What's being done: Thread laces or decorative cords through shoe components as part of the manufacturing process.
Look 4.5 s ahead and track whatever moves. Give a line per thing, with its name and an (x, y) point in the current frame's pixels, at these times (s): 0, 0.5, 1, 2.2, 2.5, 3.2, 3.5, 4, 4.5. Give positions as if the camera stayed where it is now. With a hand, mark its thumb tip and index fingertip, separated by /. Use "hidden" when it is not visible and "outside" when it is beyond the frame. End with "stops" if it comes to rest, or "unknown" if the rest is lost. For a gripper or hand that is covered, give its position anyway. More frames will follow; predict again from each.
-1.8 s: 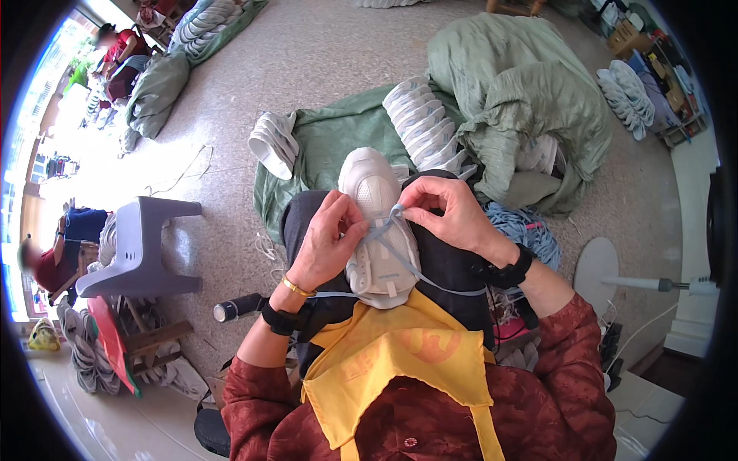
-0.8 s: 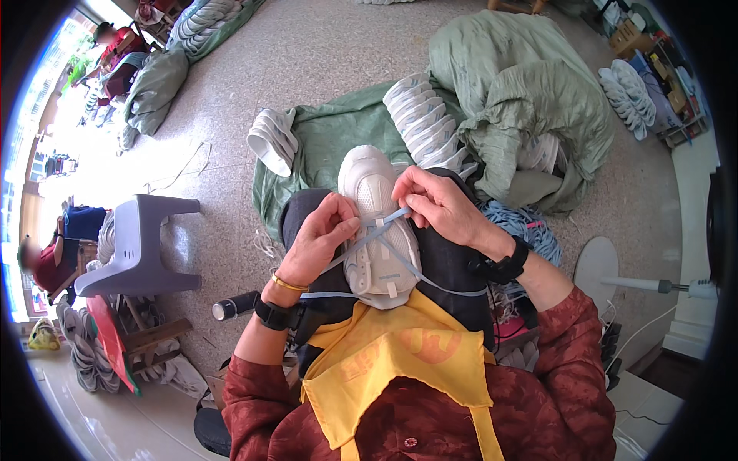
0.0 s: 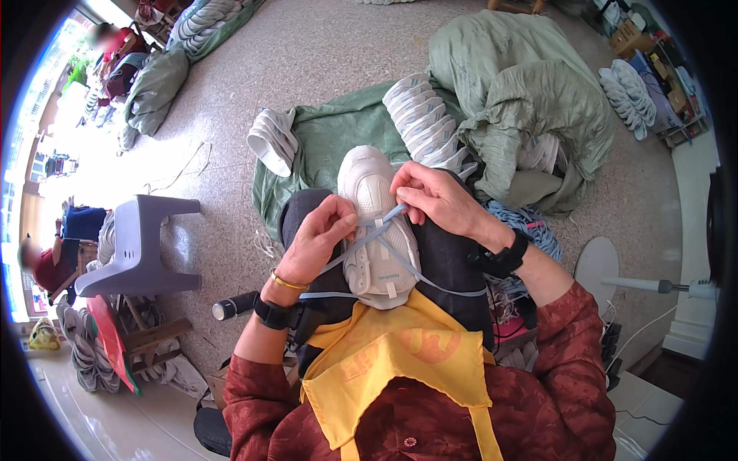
left hand: (356, 217)/(351, 221) (360, 230)/(353, 219) (354, 223)/(352, 214) (367, 250)/(355, 246) (362, 256)/(351, 249) (330, 283)/(325, 274) (345, 282)/(341, 270) (374, 276)/(363, 269) (371, 262)/(366, 257)
right hand: (400, 191)/(395, 193) (411, 211)/(417, 205) (437, 268)/(444, 267) (407, 209)/(408, 205) (405, 206)/(404, 203) (401, 217)/(404, 213) (407, 234)/(411, 228) (403, 243)/(408, 231) (392, 233)/(388, 226)

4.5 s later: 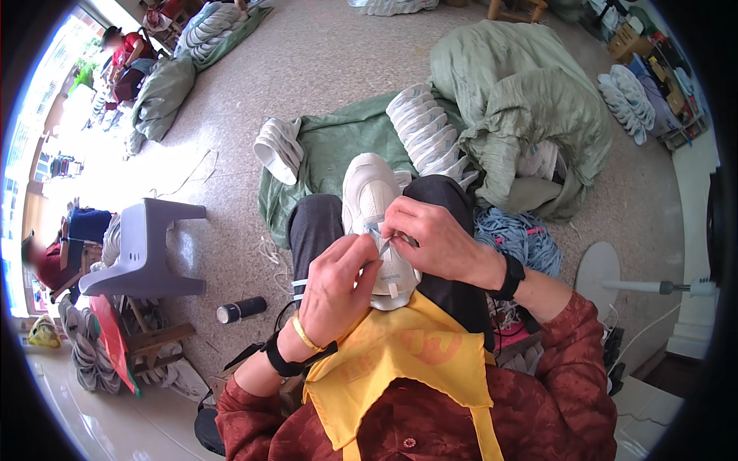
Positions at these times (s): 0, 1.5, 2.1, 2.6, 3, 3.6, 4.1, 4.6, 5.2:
light blue shoelace: (379, 235) (379, 235) (383, 237) (380, 229) (376, 232) (366, 225) (372, 224) (378, 225) (379, 222)
left hand: (374, 262)/(369, 257) (386, 285)/(369, 285) (365, 267)/(363, 267) (348, 251)/(357, 237) (368, 262)/(368, 252) (364, 248)/(365, 244) (341, 248)/(341, 247) (326, 259)/(323, 261) (230, 270)/(227, 271)
right hand: (394, 235)/(391, 228) (396, 245)/(394, 239) (404, 247)/(408, 239) (401, 239)/(404, 235) (388, 232)/(391, 227) (377, 219)/(381, 216) (406, 230)/(405, 226) (452, 236)/(451, 234) (555, 231)/(553, 223)

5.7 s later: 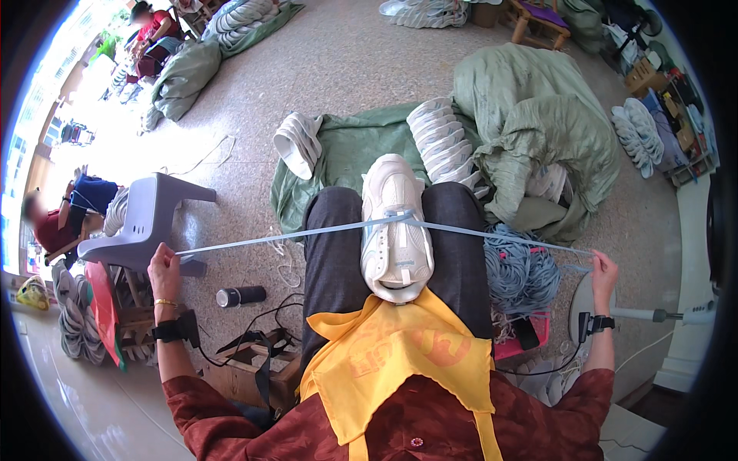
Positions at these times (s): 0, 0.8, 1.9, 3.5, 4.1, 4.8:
left hand: (174, 256)/(171, 257) (137, 267)/(135, 267) (304, 271)/(292, 264) (369, 226)/(352, 225) (377, 221)/(367, 214) (377, 225)/(365, 217)
right hand: (595, 257)/(593, 249) (624, 276)/(622, 271) (445, 252)/(443, 256) (423, 217)/(421, 214) (422, 216)/(428, 212) (421, 226)/(426, 217)

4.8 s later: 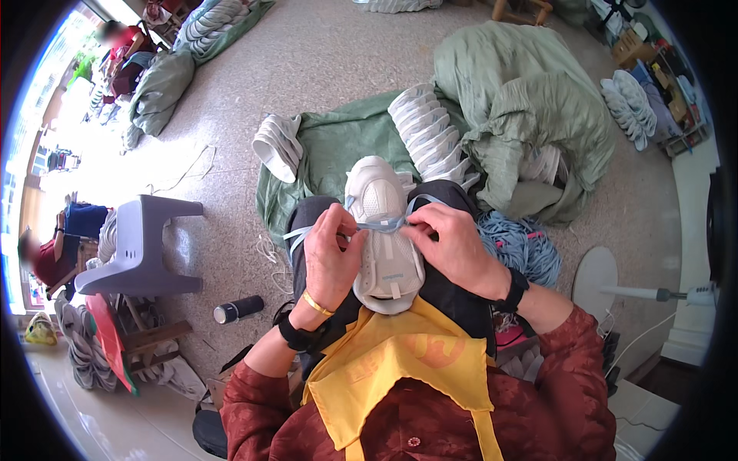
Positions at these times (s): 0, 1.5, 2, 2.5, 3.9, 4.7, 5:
left hand: (362, 234)/(348, 229) (368, 247)/(364, 234) (369, 247)/(360, 234) (367, 245)/(363, 234) (384, 243)/(392, 215) (231, 251)/(230, 263) (248, 258)/(239, 260)
right hand: (408, 233)/(413, 222) (414, 244)/(412, 236) (389, 270)/(389, 263) (375, 239)/(382, 235) (392, 222)/(399, 216) (567, 225)/(569, 234) (551, 226)/(549, 228)

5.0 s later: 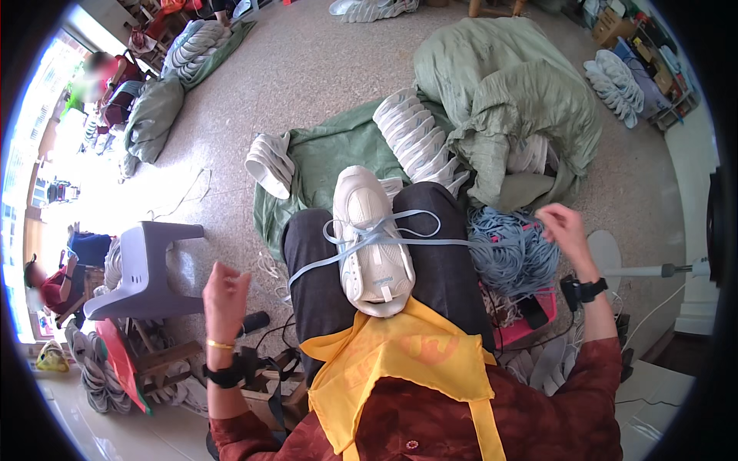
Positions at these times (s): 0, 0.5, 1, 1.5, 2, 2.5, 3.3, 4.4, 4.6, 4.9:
left hand: (246, 274)/(239, 276) (327, 231)/(322, 222) (335, 262)/(326, 261) (354, 251)/(348, 242) (359, 254)/(349, 248) (358, 256)/(349, 253) (294, 306)/(278, 298) (280, 317)/(266, 310) (280, 316)/(265, 309) (257, 323)/(242, 316)
right hand: (542, 215)/(540, 218) (443, 248)/(447, 240) (449, 246)/(457, 243) (504, 261)/(508, 259) (421, 220)/(420, 205) (414, 239)/(422, 236) (397, 236)/(416, 240) (387, 235)/(386, 235) (391, 237)/(397, 238) (390, 231)/(396, 230)

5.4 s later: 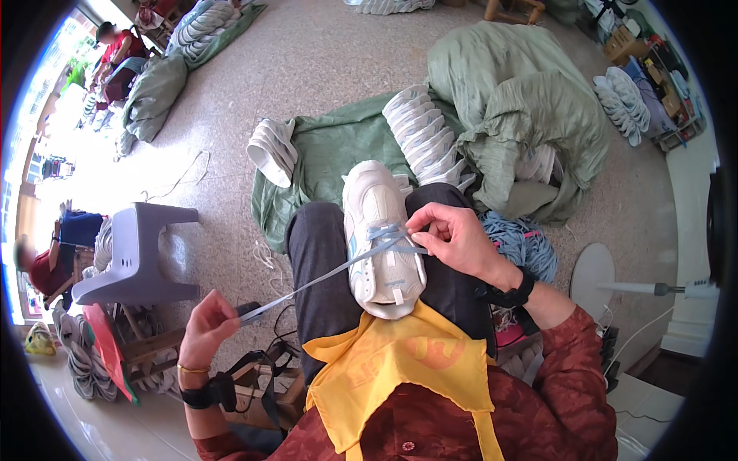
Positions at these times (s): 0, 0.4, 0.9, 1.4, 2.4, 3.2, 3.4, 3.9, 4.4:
light blue shoelace: (387, 240) (387, 240) (389, 241) (388, 242) (383, 240) (387, 234) (389, 233) (388, 230) (320, 275)
left hand: (239, 322)/(228, 314) (334, 283)/(329, 271) (356, 272)/(356, 273) (359, 284)/(354, 281) (334, 278)/(327, 279) (373, 245)/(372, 235) (375, 239)/(377, 229) (371, 235)/(372, 229) (387, 238)/(383, 221)
right hand: (416, 237)/(412, 226) (417, 241)/(415, 232) (415, 243)/(415, 232) (418, 247)/(419, 240) (426, 249)/(402, 232) (423, 256)/(399, 234) (422, 257)/(398, 233) (419, 257)/(394, 235) (428, 249)/(402, 228)

